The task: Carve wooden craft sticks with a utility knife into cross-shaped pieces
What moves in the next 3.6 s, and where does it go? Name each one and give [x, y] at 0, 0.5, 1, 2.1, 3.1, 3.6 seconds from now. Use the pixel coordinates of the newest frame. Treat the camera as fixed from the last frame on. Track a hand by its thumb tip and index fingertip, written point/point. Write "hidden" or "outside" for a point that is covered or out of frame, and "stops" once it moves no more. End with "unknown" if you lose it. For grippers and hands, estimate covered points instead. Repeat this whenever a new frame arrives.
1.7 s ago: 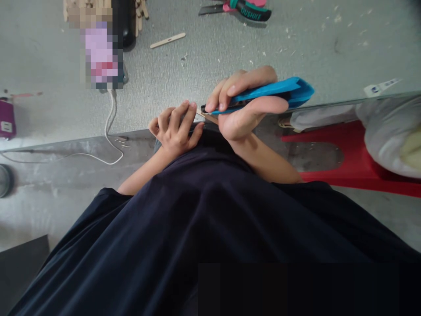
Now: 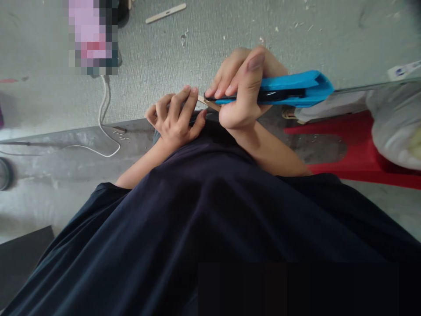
blue utility knife: [266, 91] [269, 94] [272, 97] [272, 89] [272, 84] [271, 84]

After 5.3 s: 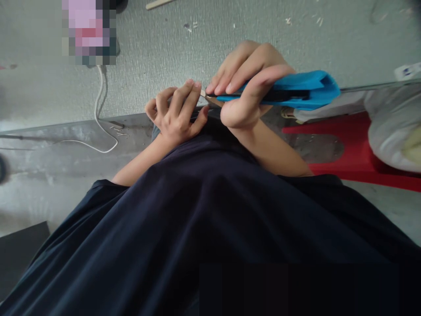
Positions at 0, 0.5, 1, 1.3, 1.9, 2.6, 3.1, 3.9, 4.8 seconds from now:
blue utility knife: hidden [273, 100] [275, 102] [276, 102] [278, 101] [288, 94] [282, 93] [291, 76] [296, 77]
left hand: [203, 108]/[193, 88] [205, 107]/[193, 89] [202, 107]/[193, 88] [203, 106]/[195, 90] [204, 107]/[193, 90] [203, 107]/[195, 90] [203, 107]/[193, 89] [203, 106]/[193, 93] [203, 100]/[195, 103]

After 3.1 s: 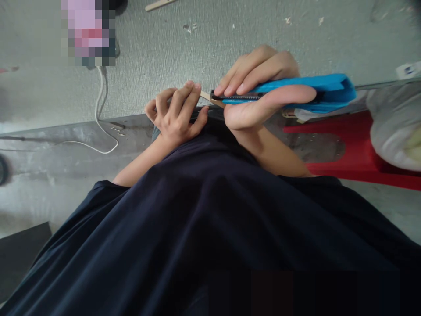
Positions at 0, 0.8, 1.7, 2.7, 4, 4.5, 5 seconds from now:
blue utility knife: [282, 93] [290, 76] [295, 77] [246, 18] [226, 92] [223, 92] [220, 100]
wooden craft stick: [207, 96] [207, 97] [210, 104] [188, 33] [190, 37] [190, 36] [187, 44]
left hand: [202, 107]/[193, 90] [203, 107]/[193, 93] [203, 101]/[194, 104] [189, 52]/[190, 55] [188, 54]/[184, 59] [185, 55]/[185, 59] [179, 64]/[180, 63]
right hand: [313, 106]/[237, 94] [289, 36]/[242, 80] [348, 56]/[245, 53] [254, 35]/outside [192, 62]/[198, 68] [194, 65]/[199, 69] [190, 67]/[193, 71]

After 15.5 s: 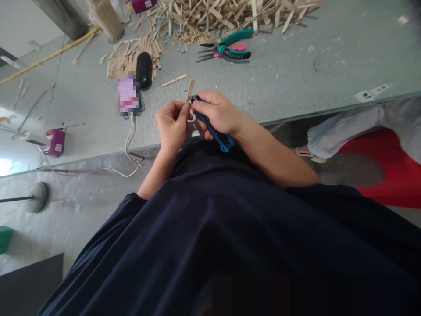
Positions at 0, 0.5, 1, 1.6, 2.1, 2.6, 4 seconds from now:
left hand: [190, 99]/[189, 111] [187, 98]/[188, 110] [187, 100]/[188, 110] [184, 108]/[188, 111] unknown

